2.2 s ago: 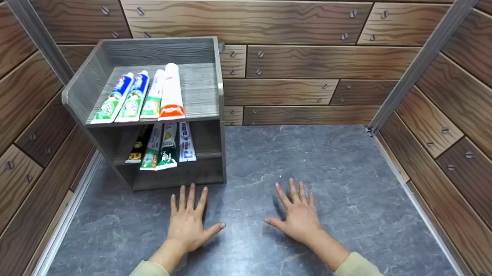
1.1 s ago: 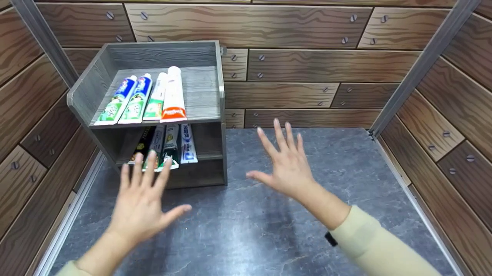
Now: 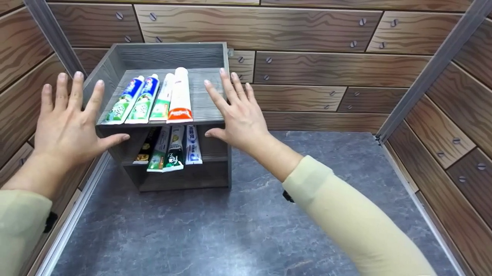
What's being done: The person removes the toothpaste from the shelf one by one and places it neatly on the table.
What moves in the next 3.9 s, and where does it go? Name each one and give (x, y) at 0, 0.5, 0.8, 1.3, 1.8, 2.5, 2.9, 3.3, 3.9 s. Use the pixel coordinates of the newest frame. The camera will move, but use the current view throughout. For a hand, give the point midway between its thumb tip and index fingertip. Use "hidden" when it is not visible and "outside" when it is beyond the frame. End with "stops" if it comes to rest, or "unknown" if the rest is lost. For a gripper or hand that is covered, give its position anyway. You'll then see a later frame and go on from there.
grey wooden shelf unit: (166, 120) (166, 120) (166, 120) (170, 120) (198, 121) (229, 120) (240, 120) (239, 120) (244, 120)
left hand: (126, 114) (118, 116) (116, 113) (122, 114) (151, 114) (185, 112) (198, 111) (199, 110) (204, 111)
right hand: (215, 114) (220, 112) (225, 111) (233, 110) (261, 110) (292, 111) (303, 111) (302, 111) (309, 111)

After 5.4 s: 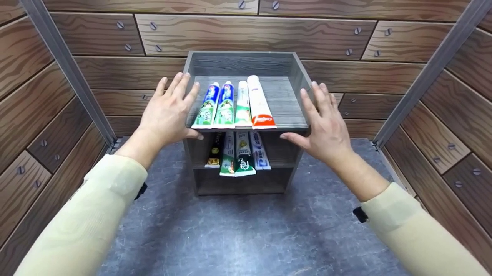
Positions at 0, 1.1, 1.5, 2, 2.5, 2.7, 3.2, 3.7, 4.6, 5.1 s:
white and red toothpaste tube: (259, 102) (259, 102) (259, 102) (259, 103) (260, 113) (261, 115) (260, 116) (262, 117) (273, 119) (293, 105)
right hand: (297, 120) (259, 121) (257, 125) (259, 124) (262, 134) (263, 136) (265, 135) (271, 135) (284, 135) (304, 126)

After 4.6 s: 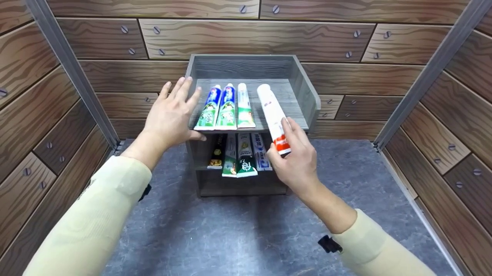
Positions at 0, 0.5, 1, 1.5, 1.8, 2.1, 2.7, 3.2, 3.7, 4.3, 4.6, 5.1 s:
white and red toothpaste tube: (274, 118) (292, 105) (329, 88) (355, 95) (344, 116) (334, 131) (319, 153) (310, 166) (305, 176) (303, 180) stops
right hand: (285, 136) (304, 127) (339, 111) (361, 116) (351, 134) (341, 147) (326, 165) (317, 175) (310, 182) (306, 188) stops

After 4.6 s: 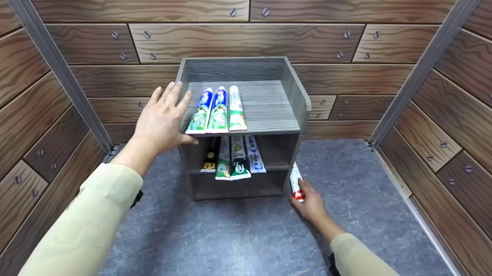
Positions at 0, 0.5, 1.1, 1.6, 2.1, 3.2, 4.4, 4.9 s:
right hand: (300, 191) (300, 191) (301, 191) (305, 188) (304, 181) (287, 158) (261, 127) (250, 122)

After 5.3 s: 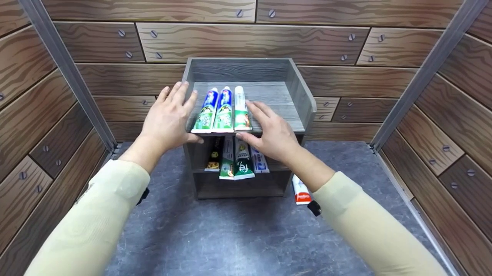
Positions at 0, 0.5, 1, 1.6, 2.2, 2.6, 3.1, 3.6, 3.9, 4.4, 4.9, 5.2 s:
white and green toothpaste tube: (241, 108) (241, 108) (241, 108) (241, 108) (241, 108) (241, 109) (242, 109) (244, 112) (246, 114) (250, 119) (251, 121) (254, 122)
right hand: (250, 122) (246, 123) (243, 122) (242, 128) (243, 128) (244, 126) (245, 126) (247, 129) (250, 130) (257, 132) (262, 133) (263, 134)

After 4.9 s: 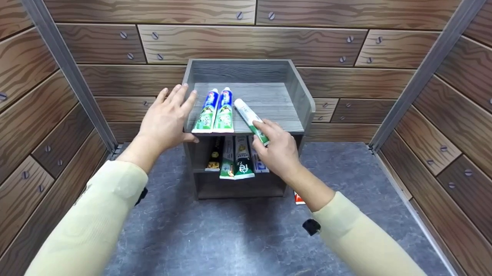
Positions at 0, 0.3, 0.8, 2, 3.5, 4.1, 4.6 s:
white and green toothpaste tube: (251, 121) (254, 122) (259, 125) (313, 100) (338, 138) (330, 159) (324, 168)
right hand: (262, 133) (263, 134) (269, 136) (324, 118) (346, 148) (338, 167) (332, 176)

